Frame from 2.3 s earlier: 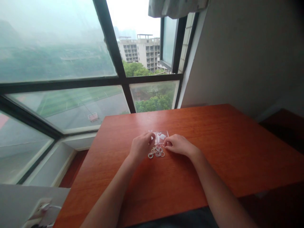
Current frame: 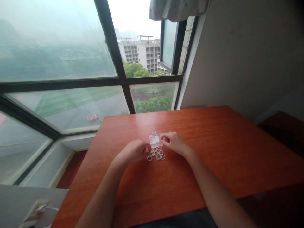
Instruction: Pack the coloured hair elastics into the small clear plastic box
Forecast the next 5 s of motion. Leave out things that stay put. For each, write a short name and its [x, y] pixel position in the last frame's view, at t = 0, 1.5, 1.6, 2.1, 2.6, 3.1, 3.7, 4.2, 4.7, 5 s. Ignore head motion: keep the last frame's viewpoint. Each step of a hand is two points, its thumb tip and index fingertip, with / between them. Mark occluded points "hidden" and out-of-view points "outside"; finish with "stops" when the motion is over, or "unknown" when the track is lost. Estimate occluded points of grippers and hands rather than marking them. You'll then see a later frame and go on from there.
pink hair elastic: [163, 157] [163, 157] [163, 157] [163, 157] [163, 157] [163, 157] [164, 151] [166, 152] [145, 139] [148, 137]
left hand: [144, 153]/[147, 156] [158, 154]/[158, 156] [158, 153]/[157, 155] [158, 152]/[158, 153] [162, 154]/[160, 157] [158, 153]/[159, 155] [160, 155]/[160, 157] [162, 154]/[161, 156] [146, 141]/[147, 142] [149, 139]/[150, 139]
right hand: [163, 141]/[161, 142] [168, 154]/[165, 156] [168, 154]/[165, 156] [165, 147]/[163, 148] [165, 144]/[164, 145] [169, 154]/[167, 155] [168, 146]/[168, 147] [167, 140]/[166, 140] [156, 135]/[155, 135] [160, 135]/[159, 135]

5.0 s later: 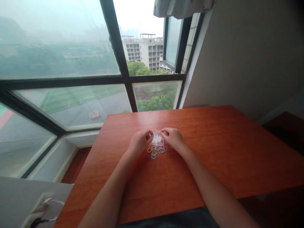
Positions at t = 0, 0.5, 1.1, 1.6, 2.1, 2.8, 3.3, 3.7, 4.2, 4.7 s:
pink hair elastic: [165, 149] [165, 149] [163, 150] [161, 150] [162, 148] [154, 134] hidden hidden hidden hidden
left hand: [151, 137]/[152, 137] [153, 138]/[154, 137] [149, 140]/[149, 141] [150, 147]/[151, 149] [149, 146]/[151, 148] [149, 145]/[151, 148] [153, 149]/[155, 152] [157, 151]/[158, 152] [155, 151]/[156, 152] [154, 148]/[155, 150]
right hand: [162, 134]/[161, 133] [165, 138]/[164, 138] [166, 152]/[163, 153] [166, 155]/[162, 157] [166, 150]/[163, 153] [157, 133]/[156, 133] [162, 134]/[161, 134] [162, 135]/[161, 135] [165, 139]/[162, 140] [166, 148]/[163, 148]

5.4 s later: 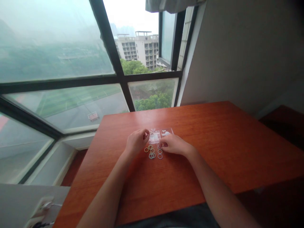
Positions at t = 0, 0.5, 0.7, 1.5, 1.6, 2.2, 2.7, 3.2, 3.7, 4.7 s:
purple hair elastic: [160, 146] [160, 146] [160, 145] [158, 132] hidden hidden hidden hidden hidden hidden
purple hair elastic: hidden hidden hidden [160, 148] [160, 148] [160, 148] [157, 144] [153, 133] hidden hidden
pink hair elastic: [160, 156] [160, 156] [160, 156] [160, 156] [160, 156] [160, 156] [160, 156] [160, 156] [160, 156] [155, 131]
left hand: [148, 135]/[148, 135] [149, 134]/[150, 134] [148, 135]/[149, 135] [148, 143]/[149, 145] [149, 145]/[151, 146] [158, 147]/[157, 148] [155, 146]/[156, 148] [153, 133]/[154, 133] [150, 139]/[153, 139] [150, 145]/[152, 148]
right hand: [163, 148]/[160, 149] [165, 150]/[162, 152] [164, 149]/[161, 150] [160, 133]/[159, 132] [161, 133]/[159, 132] [163, 135]/[162, 134] [165, 135]/[163, 134] [164, 138]/[162, 138] [163, 152]/[159, 155] [158, 131]/[157, 130]

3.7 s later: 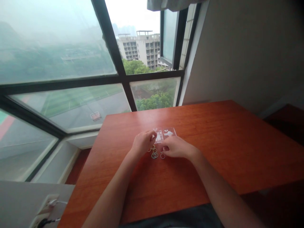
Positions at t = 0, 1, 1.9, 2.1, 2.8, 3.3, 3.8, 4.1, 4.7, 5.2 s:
pink hair elastic: [162, 156] [158, 130] hidden hidden hidden hidden hidden hidden hidden hidden
left hand: [153, 138]/[155, 138] [153, 145]/[155, 147] [159, 148]/[160, 148] [161, 148]/[160, 150] [156, 131]/[156, 131] [151, 132]/[152, 132] [151, 132]/[151, 133] [152, 134]/[152, 133] [150, 138]/[151, 138] [157, 153]/[161, 155]
right hand: [165, 152]/[162, 154] [160, 130]/[159, 130] [164, 133]/[162, 132] [164, 133]/[162, 132] [166, 136]/[164, 136] [167, 142]/[164, 143] [166, 151]/[164, 153] [166, 151]/[165, 152] [160, 137]/[159, 138] [161, 136]/[159, 135]

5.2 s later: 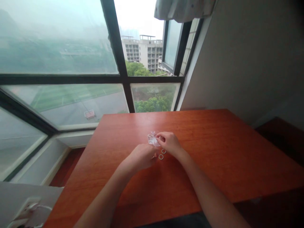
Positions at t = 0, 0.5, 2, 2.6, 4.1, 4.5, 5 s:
light blue hair elastic: [163, 151] [163, 151] [154, 137] hidden hidden hidden hidden
yellow hair elastic: [145, 152] [145, 152] [145, 152] [146, 153] [146, 146] [146, 151] hidden
left hand: [153, 157]/[157, 159] [158, 158]/[159, 160] [141, 145]/[142, 147] [147, 155]/[145, 156] [145, 148]/[145, 151] [145, 152]/[144, 156] [149, 155]/[150, 158]
right hand: [158, 139]/[156, 139] [160, 139]/[159, 139] [157, 139]/[155, 139] [155, 153]/[154, 153] [161, 151]/[158, 153] [155, 139]/[154, 139] [158, 139]/[155, 139]

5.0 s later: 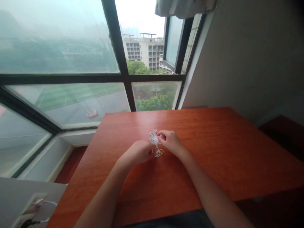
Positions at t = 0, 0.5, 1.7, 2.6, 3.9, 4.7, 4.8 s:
light blue hair elastic: [157, 155] [157, 154] [150, 137] hidden hidden hidden hidden
light blue hair elastic: [159, 154] [159, 154] [159, 155] [155, 136] hidden hidden hidden
left hand: [151, 153]/[152, 156] [152, 155]/[151, 158] [147, 140]/[148, 140] [147, 143]/[149, 144] [151, 148]/[153, 149] [149, 139]/[150, 139] [148, 139]/[149, 138]
right hand: [159, 137]/[157, 137] [160, 139]/[158, 138] [161, 155]/[158, 155] [157, 138]/[156, 137] [161, 138]/[159, 138] [161, 139]/[160, 139] [161, 143]/[159, 143]

